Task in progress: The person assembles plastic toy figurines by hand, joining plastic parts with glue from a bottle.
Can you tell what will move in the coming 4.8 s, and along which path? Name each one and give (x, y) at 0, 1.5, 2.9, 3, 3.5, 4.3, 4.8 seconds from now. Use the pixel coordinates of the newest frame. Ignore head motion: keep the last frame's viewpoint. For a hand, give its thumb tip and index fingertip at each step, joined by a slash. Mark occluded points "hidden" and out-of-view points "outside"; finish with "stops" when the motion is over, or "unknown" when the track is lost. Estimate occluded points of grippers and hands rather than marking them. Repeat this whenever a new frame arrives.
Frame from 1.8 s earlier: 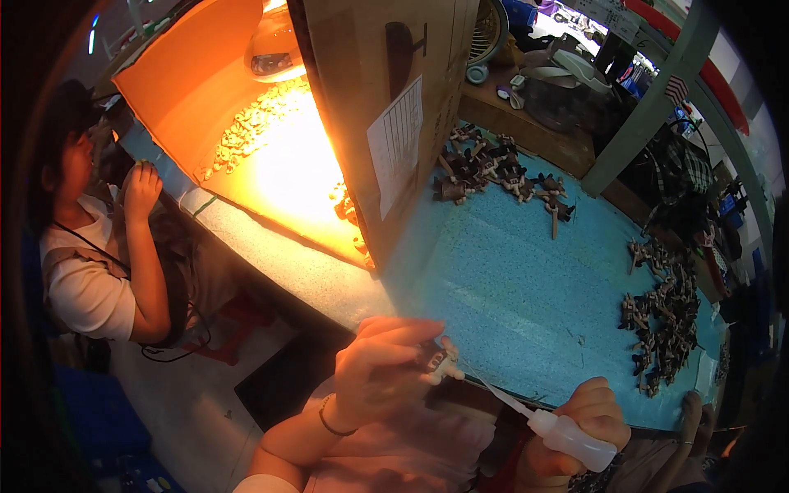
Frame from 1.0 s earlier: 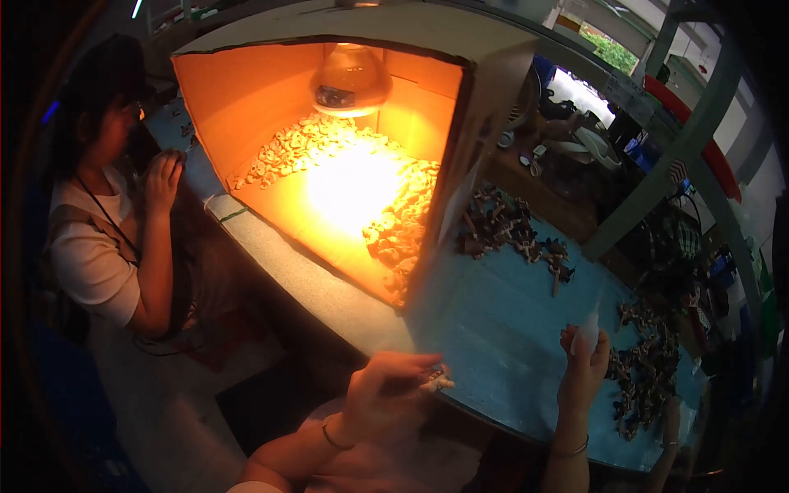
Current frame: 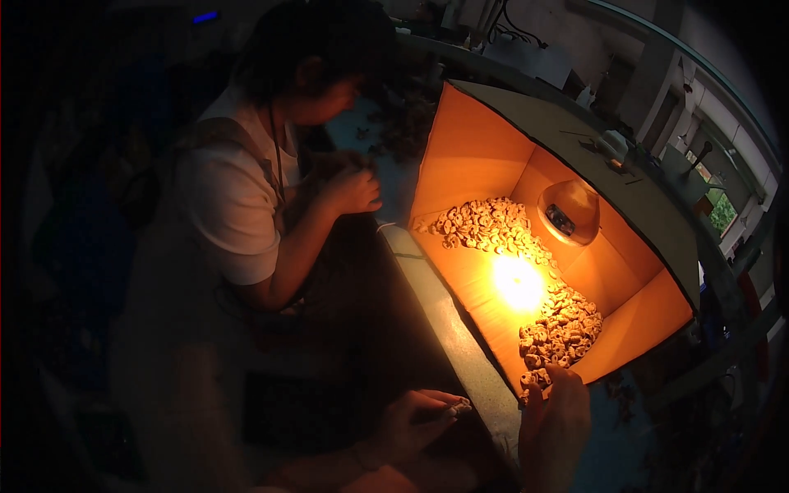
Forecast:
brown toy figurine with sword: (454, 408) (481, 408) (550, 490) (551, 491) (556, 479) (554, 466) (561, 466)
small beige plastic part: hidden (516, 428) (565, 481) (565, 481) (562, 475) (560, 460) (567, 458)
left hand: (453, 419)/(444, 406) (480, 421)/(474, 407) outside/(545, 483) outside/(545, 484) (545, 490)/(553, 475) (541, 475)/(545, 464) (548, 485)/(554, 469)
right hand: (541, 383)/(551, 372) (513, 419)/(518, 413) (566, 486)/(577, 481) (566, 485)/(575, 481) (568, 490)/(581, 482) (559, 486)/(577, 467) (540, 482)/(578, 461)

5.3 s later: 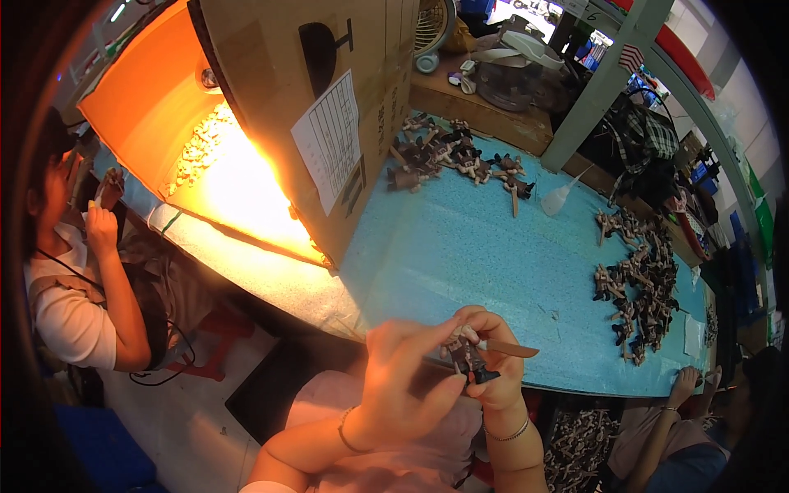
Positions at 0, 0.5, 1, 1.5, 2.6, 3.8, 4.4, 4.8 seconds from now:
brown toy figurine with sword: (465, 355) (455, 346) (463, 356) (461, 364) (468, 376) hidden hidden hidden
small beige plastic part: (462, 336) (454, 326) (461, 338) (458, 347) (473, 357) hidden hidden hidden
bunch of brown toy figurines: (449, 154) (449, 154) (449, 154) (449, 154) (449, 154) (449, 154) (449, 178) (441, 233)
left hand: (454, 378)/(447, 322) (469, 392)/(437, 312) (452, 395)/(414, 308) (445, 400)/(421, 315) (448, 402)/(449, 334) (474, 179)/(461, 142) (466, 155)/(458, 147) (482, 237)/(476, 205)
right hand: (464, 401)/(466, 324) (446, 381)/(461, 306) (475, 388)/(462, 320) (455, 393)/(464, 340) (450, 403)/(482, 345) (624, 277)/(645, 261) (459, 183)/(471, 165) (563, 207)/(576, 195)

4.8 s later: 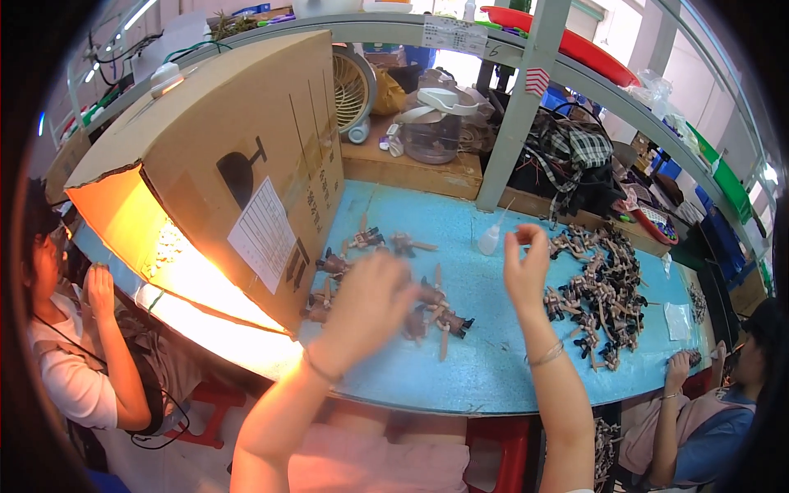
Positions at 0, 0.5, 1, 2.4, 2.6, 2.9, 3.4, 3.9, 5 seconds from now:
translucent glue bottle with long nozzle: (489, 240) (504, 254) (454, 332) (480, 448) (479, 447) (475, 449) (484, 455) (497, 458) (487, 440)
bunch of brown toy figurines: (382, 293) (361, 288) stops
brown toy figurine with sword: hidden (455, 347) (427, 351) (359, 393) (361, 394) (359, 395) (360, 395) (359, 395) (353, 396)
left hand: (412, 293)/(402, 266) (462, 369)/(460, 356) (434, 363)/(417, 348) (353, 397)/(339, 395) (355, 399)/(340, 396) (357, 399)/(338, 397) (356, 397)/(334, 399) (348, 397)/(334, 391) (355, 410)/(329, 391)
right hand: (495, 246)/(507, 231) (485, 260)/(492, 254) (443, 346)/(445, 336) (454, 485)/(490, 430) (450, 484)/(485, 431) (444, 483)/(477, 432) (455, 450)/(473, 431) (491, 422)/(491, 429) (468, 481)/(495, 424)

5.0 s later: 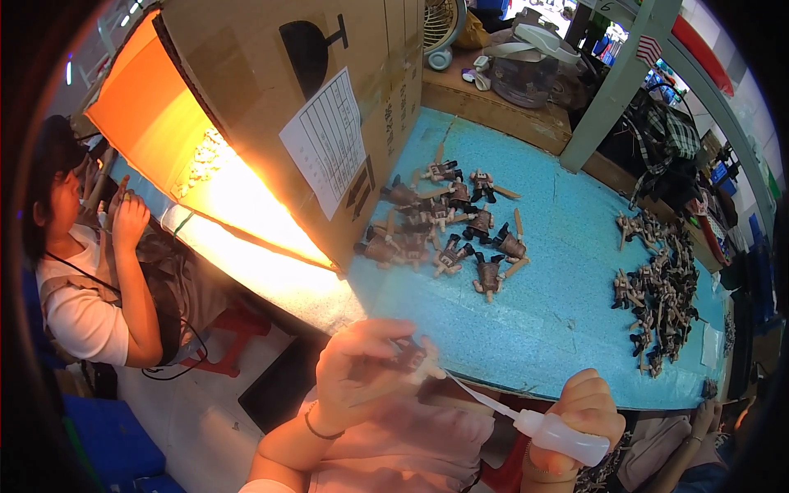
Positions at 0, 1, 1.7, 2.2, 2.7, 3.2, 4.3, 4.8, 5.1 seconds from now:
translucent glue bottle with long nozzle: (562, 438) (576, 418) (585, 221) stops
brown toy figurine with sword: (413, 359) (413, 354) (307, 350) (231, 345) (240, 340) (359, 357) (389, 363) (393, 348) (403, 331)
small beige plastic part: hidden hidden hidden hidden (265, 277) (364, 331) (394, 341) (400, 331) (408, 316)
left hand: (412, 375)/(385, 348) (409, 366)/(391, 348) (317, 361)/(289, 344) (241, 359)/(218, 343) (251, 353)/(229, 338) (347, 386)/(339, 346) (394, 369)/(374, 351) (401, 365)/(385, 345) (407, 355)/(393, 333)
right hand: (535, 485)/(571, 419) (540, 464)/(575, 398) (594, 231)/(616, 218) (320, 199)/(325, 198) (277, 281)/(267, 269) (377, 342)/(372, 323) (409, 369)/(407, 356) (422, 359)/(418, 339) (410, 364)/(413, 324)

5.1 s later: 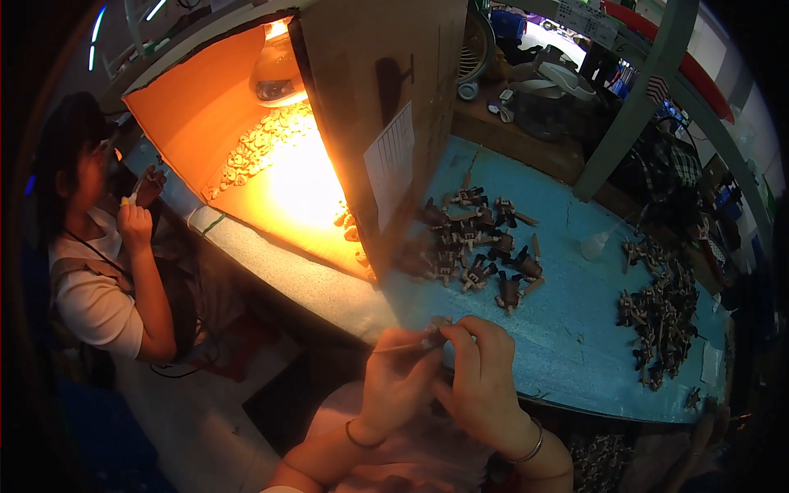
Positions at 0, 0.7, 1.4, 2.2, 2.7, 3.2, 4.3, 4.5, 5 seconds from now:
translucent glue bottle with long nozzle: (594, 245) (594, 245) (594, 245) (594, 245) (594, 245) (594, 245) (605, 246) (595, 278) (585, 325)
brown toy figurine with sword: (435, 338) (476, 374) (470, 370) (472, 380) (472, 369) (480, 371) hidden hidden (621, 306)
small beige plastic part: (440, 324) (477, 357) (472, 351) (475, 363) (470, 353) (477, 358) hidden hidden hidden
brown toy figurine with sword: (509, 291) (509, 291) (509, 291) (509, 291) (509, 291) (509, 291) (505, 321) (506, 324) (459, 326)
left hand: (437, 359)/(426, 339) (481, 419)/(468, 345) (481, 412)/(466, 335) (482, 421)/(467, 346) (476, 411)/(448, 334) (473, 403)/(464, 344) (508, 336)/(498, 290) (508, 334)/(498, 303) (458, 338)/(450, 317)
right hand: (439, 368)/(448, 330) (471, 419)/(481, 343) (457, 408)/(479, 339) (455, 416)/(477, 352) (472, 401)/(470, 343) (487, 396)/(484, 342) (586, 248)/(597, 241) (579, 286)/(587, 272) (572, 335)/(577, 322)

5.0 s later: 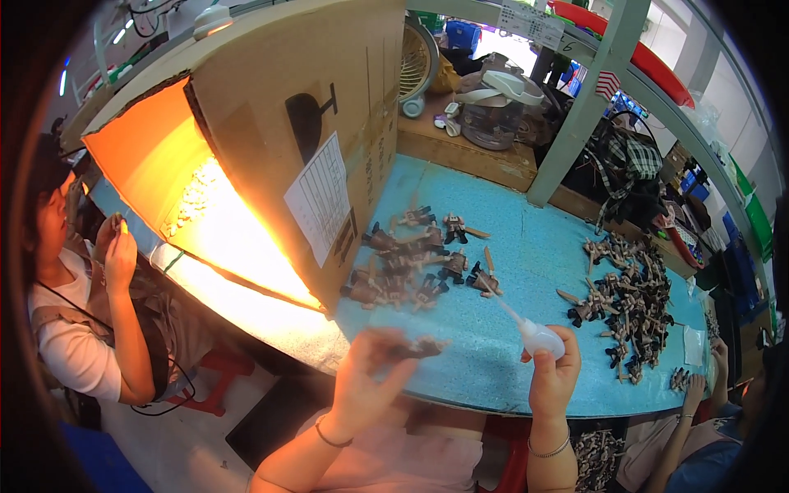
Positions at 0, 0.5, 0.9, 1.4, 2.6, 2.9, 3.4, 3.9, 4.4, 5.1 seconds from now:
translucent glue bottle with long nozzle: (541, 339) (538, 353) (497, 434) (471, 436) (476, 449) (480, 447) (472, 439) (478, 435) (484, 432) (539, 337)
brown toy figurine with sword: (413, 350) (377, 355) (373, 368) (380, 371) (378, 370) (374, 370) (369, 365) (373, 371) (369, 370) (358, 368)
left hand: (413, 362)/(403, 342) (380, 368)/(365, 342) (377, 372)/(357, 367) (383, 378)/(362, 379) (382, 377)/(359, 373) (384, 383)/(359, 369) (384, 387)/(355, 367) (381, 392)/(359, 369) (381, 393)/(356, 368) (372, 383)/(353, 368)
right hand: (533, 349)/(538, 333) (549, 365)/(547, 335) (519, 463)/(543, 409) (487, 474)/(523, 418) (494, 492)/(527, 434) (497, 487)/(526, 427) (491, 478)/(521, 420) unknown

